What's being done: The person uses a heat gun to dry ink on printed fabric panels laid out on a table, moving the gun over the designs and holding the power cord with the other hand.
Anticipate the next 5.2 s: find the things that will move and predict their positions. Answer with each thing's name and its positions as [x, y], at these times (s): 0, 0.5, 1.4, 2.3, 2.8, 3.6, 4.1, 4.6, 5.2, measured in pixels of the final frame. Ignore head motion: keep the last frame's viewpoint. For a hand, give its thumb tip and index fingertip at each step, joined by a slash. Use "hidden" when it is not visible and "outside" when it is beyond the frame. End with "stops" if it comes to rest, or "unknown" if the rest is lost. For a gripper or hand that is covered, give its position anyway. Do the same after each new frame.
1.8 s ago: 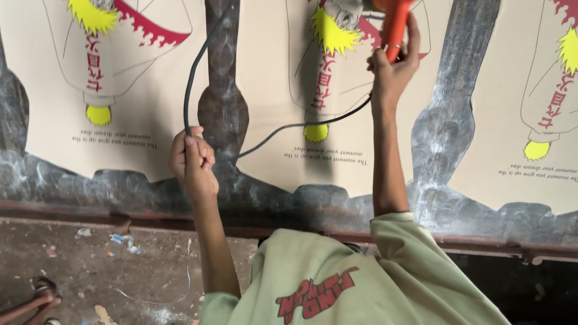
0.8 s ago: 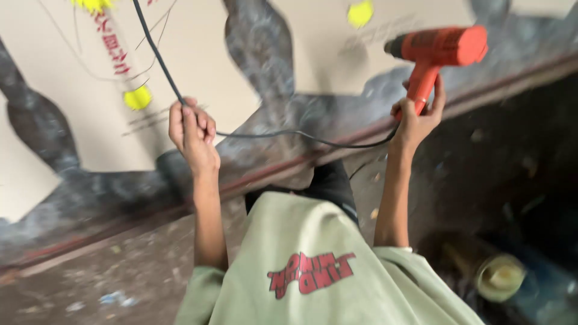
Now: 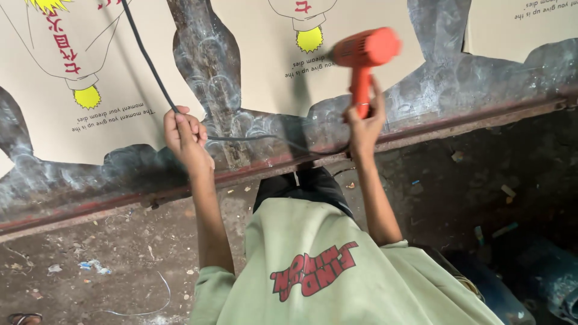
orange heat gun: [363, 58] [335, 76] [354, 11] outside outside [336, 40] [323, 77] outside outside
black power cord: [210, 138] [208, 138] [177, 114] [189, 108] [168, 105] [175, 100] [172, 144] [196, 126] [211, 108]
left hand: [177, 114]/[186, 114] [181, 113]/[191, 112] [176, 112]/[187, 110] [144, 90]/[157, 87] [122, 94]/[137, 92] [178, 121]/[193, 112] [132, 120]/[144, 115] [153, 111]/[165, 106] [179, 94]/[190, 89]
right hand: [350, 109]/[372, 76] [333, 121]/[350, 89] [344, 62]/[366, 25] outside outside [345, 95]/[349, 57] [338, 128]/[341, 85] outside outside

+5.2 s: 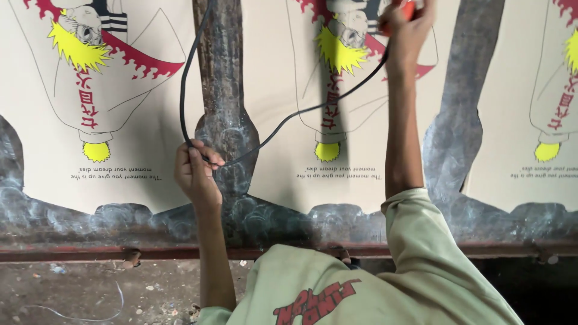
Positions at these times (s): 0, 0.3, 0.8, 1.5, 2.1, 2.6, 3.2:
orange heat gun: [405, 11] [342, 93] [368, 175] [445, 188] [377, 141] [431, 163] [390, 138]
black power cord: [217, 165] [210, 181] [230, 184] [251, 176] [214, 159] [223, 153] [243, 186]
left hand: [193, 149]/[204, 147] [182, 157]/[194, 155] [216, 156]/[225, 153] [233, 142]/[241, 140] [211, 157]/[221, 156] [220, 150]/[229, 148] [220, 156]/[229, 152]
right hand: [394, 3]/outside [345, 146]/[356, 106] [355, 216]/[375, 189] [412, 210]/[438, 195] [357, 183]/[378, 153] [395, 194]/[430, 174] [366, 176]/[393, 149]

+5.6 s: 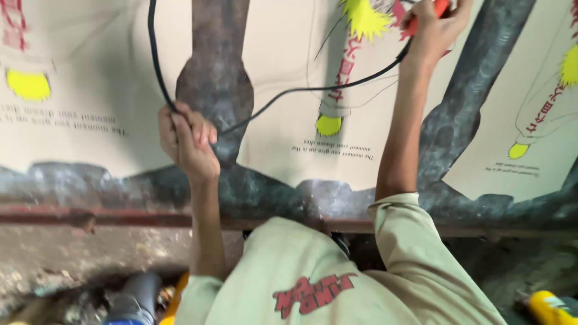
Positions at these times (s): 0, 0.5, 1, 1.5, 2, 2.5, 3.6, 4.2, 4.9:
orange heat gun: [433, 11] outside [387, 33] [353, 114] [350, 65] [469, 59] [510, 185] [528, 202] [489, 164]
black power cord: [220, 133] [211, 116] [212, 113] [214, 142] [213, 154] [167, 104] [310, 146] [391, 165] [419, 160]
left hand: [172, 112]/[185, 108] [167, 97]/[181, 98] [171, 94]/[185, 91] [187, 100]/[202, 94] [181, 112]/[194, 98] [166, 109]/[181, 99] [307, 146]/[313, 136] [391, 167]/[395, 157] [418, 165]/[424, 156]

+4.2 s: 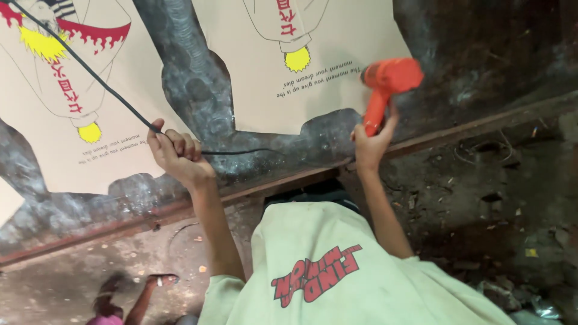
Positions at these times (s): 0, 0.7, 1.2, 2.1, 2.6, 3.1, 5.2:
orange heat gun: [387, 85] [319, 70] outside hidden hidden hidden hidden
black power cord: [158, 132] [180, 112] [229, 81] [239, 61] [238, 61] [218, 73] [360, 45]
left hand: [155, 134]/[160, 122] [183, 117]/[187, 105] [229, 82]/[232, 71] [241, 63]/[247, 54] [241, 65]/[245, 53] [224, 82]/[225, 70] [364, 50]/[364, 36]
right hand: [355, 127]/[383, 97] [325, 114]/[335, 78] [398, 11]/outside unknown

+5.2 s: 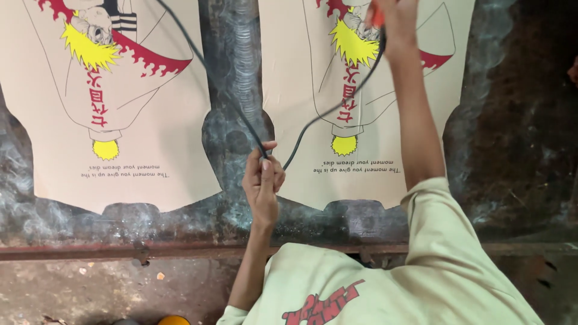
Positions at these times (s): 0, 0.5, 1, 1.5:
orange heat gun: hidden [382, 190] [427, 98] [449, 23]
black power cord: [265, 153] [257, 164] [246, 184] [299, 91]
left hand: [266, 160]/[273, 145] [258, 168]/[263, 154] [248, 186]/[253, 168] [239, 18]/[234, 2]

